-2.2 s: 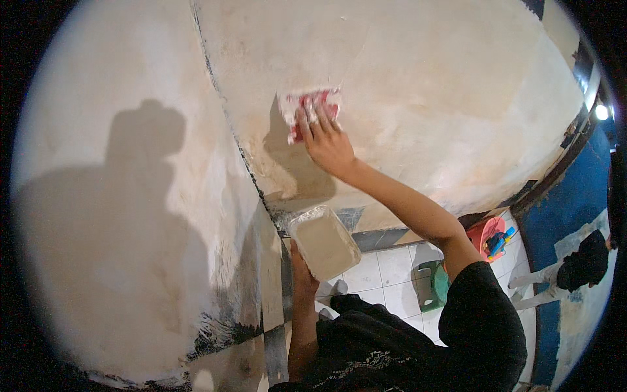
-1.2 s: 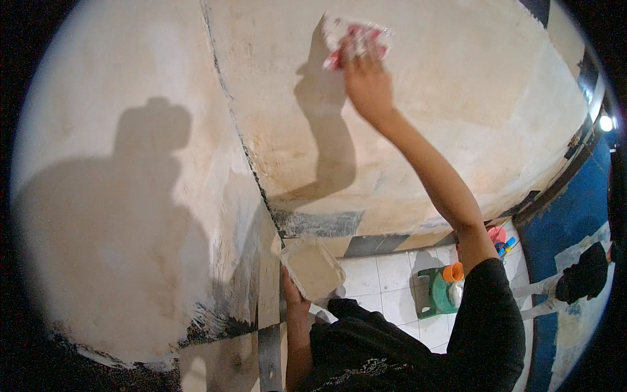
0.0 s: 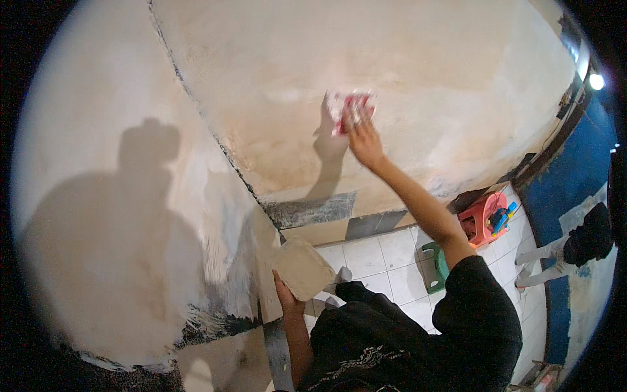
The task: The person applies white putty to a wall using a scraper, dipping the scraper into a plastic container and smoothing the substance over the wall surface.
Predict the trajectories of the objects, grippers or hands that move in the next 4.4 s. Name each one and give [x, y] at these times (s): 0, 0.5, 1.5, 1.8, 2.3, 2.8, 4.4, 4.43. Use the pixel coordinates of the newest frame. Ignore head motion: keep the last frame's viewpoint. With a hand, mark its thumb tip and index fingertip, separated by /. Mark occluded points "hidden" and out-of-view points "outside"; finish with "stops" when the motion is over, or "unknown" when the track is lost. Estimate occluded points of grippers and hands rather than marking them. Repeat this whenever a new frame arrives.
red putty scraper: [350, 109] [384, 104] [380, 105] [361, 76] [373, 117] [361, 151] [377, 107] [376, 106]
plastic container of white putty: [302, 268] [312, 264] [310, 262] [314, 258] [310, 262] [312, 263] [306, 266] [306, 266]
left hand: [273, 270]/[287, 260] [279, 265]/[293, 257] [281, 264]/[296, 254] [285, 257]/[301, 247] [282, 260]/[298, 250] [286, 262]/[301, 253] [278, 267]/[295, 255] [278, 268]/[295, 255]
right hand: [354, 130]/[346, 110] [376, 127]/[376, 103] [386, 119]/[380, 115] [370, 92]/[366, 88] [376, 125]/[373, 123] [365, 154]/[363, 154] [380, 118]/[380, 119] [380, 116]/[380, 117]

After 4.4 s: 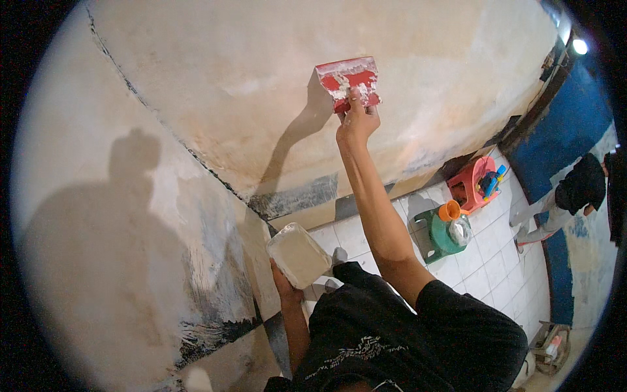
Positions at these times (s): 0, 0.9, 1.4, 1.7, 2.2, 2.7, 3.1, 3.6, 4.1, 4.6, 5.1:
red putty scraper: [350, 82] [333, 78] [330, 81] [332, 109] [343, 165] [354, 196] [333, 215] [340, 219] [342, 191] [344, 157] [363, 83]
plastic container of white putty: [299, 256] [301, 257] [302, 257] [303, 257] [304, 256] [329, 223] [333, 220] [334, 224] [324, 202] [306, 223] [307, 246]
left hand: [271, 261]/[286, 246] [273, 260]/[287, 250] [273, 259]/[287, 248] [274, 261]/[288, 252] [276, 261]/[290, 250] [296, 220]/[310, 212] [300, 217]/[315, 211] [303, 220]/[314, 214] [294, 199]/[308, 192] [279, 222]/[292, 214] [281, 247]/[294, 238]
right hand: [355, 92]/[356, 93] [338, 92]/[341, 93] [334, 96]/[337, 96] [337, 119]/[337, 117] [346, 165]/[346, 165] [364, 186]/[364, 186] [340, 205]/[342, 205] [350, 206]/[345, 207] [354, 192]/[353, 191] [351, 153]/[344, 152] [368, 80]/[359, 79]

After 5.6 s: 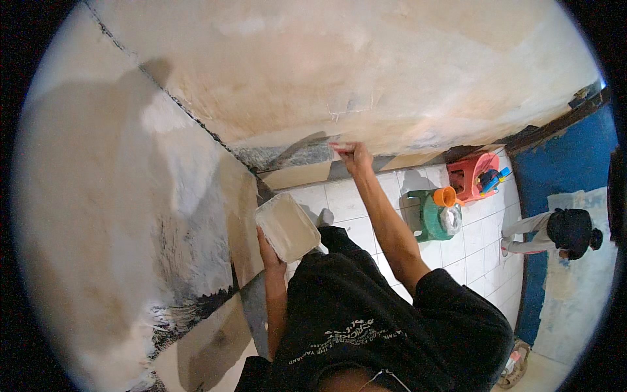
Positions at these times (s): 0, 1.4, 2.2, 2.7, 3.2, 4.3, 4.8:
red putty scraper: [341, 147] [382, 75] [478, 27] [339, 7] outside [351, 127] [407, 45]
plastic container of white putty: [288, 227] [281, 220] [291, 212] [289, 216] [289, 221] [274, 234] [289, 214]
left hand: [260, 227]/[274, 217] [253, 220]/[268, 209] [262, 212]/[275, 201] [261, 212]/[275, 204] [258, 222]/[272, 209] [248, 236]/[260, 226] [256, 218]/[269, 209]
right hand: [356, 136]/[348, 136] [393, 64]/[384, 70] [501, 39]/[499, 29] [325, 27]/[331, 0] outside [364, 117]/[357, 119] [414, 37]/[411, 35]

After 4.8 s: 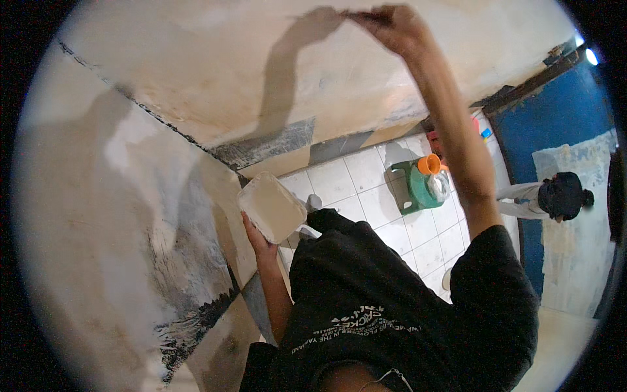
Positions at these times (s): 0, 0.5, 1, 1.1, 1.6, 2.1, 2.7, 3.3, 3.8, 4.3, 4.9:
red putty scraper: [364, 18] [366, 53] [366, 87] [359, 112] [344, 110] [356, 71] [346, 95] [335, 125] [309, 192] [307, 192] [340, 150]
plastic container of white putty: [272, 208] [277, 213] [286, 211] [283, 217] [290, 215] [302, 193] [290, 198] [287, 210] [301, 194] [309, 193] [322, 160]
left hand: [240, 217]/[252, 206] [248, 215]/[259, 201] [255, 216]/[268, 201] [256, 221]/[266, 207] [262, 219]/[271, 208] [274, 195]/[285, 183] [260, 200]/[274, 188] [258, 211]/[273, 200] [269, 192]/[284, 183] [280, 186]/[295, 182] [291, 155]/[306, 152]

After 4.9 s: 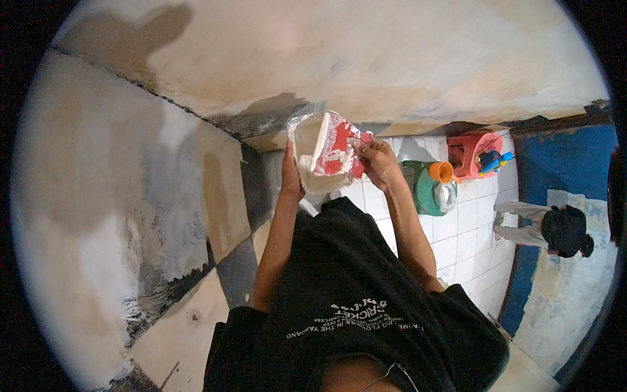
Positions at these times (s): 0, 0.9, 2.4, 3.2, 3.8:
red putty scraper: [340, 147] [332, 68] outside [356, 55] [392, 86]
plastic container of white putty: [320, 152] [289, 166] [280, 191] [262, 207] [269, 203]
left hand: [288, 142]/[307, 139] [260, 164]/[276, 155] [248, 194]/[262, 182] [235, 209]/[249, 195] [239, 206]/[254, 193]
right hand: [356, 144]/[351, 142] [352, 54]/[336, 51] outside [369, 43]/[361, 44] [410, 92]/[397, 84]

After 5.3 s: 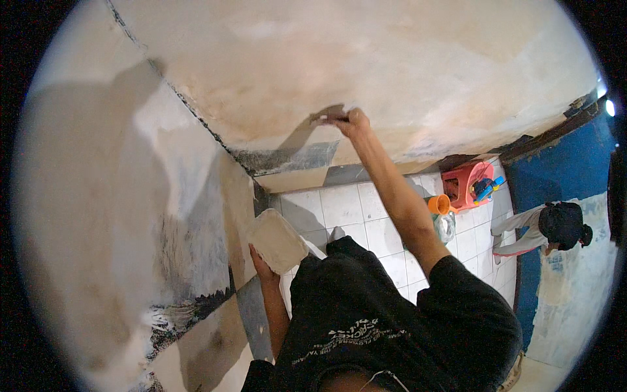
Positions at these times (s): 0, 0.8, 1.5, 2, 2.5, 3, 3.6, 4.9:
red putty scraper: [330, 120] [360, 147] [407, 63] [342, 117] [426, 67] [373, 137] [329, 109] [407, 89]
plastic container of white putty: [277, 241] [275, 239] [284, 236] [287, 232] [290, 228] [282, 235] [268, 253] [281, 238]
right hand: [348, 105]/[337, 105] [371, 141]/[363, 136] [429, 73]/[414, 66] [360, 99]/[346, 103] [460, 87]/[450, 82] [375, 147]/[374, 141] [302, 115]/[331, 107] [436, 100]/[423, 90]

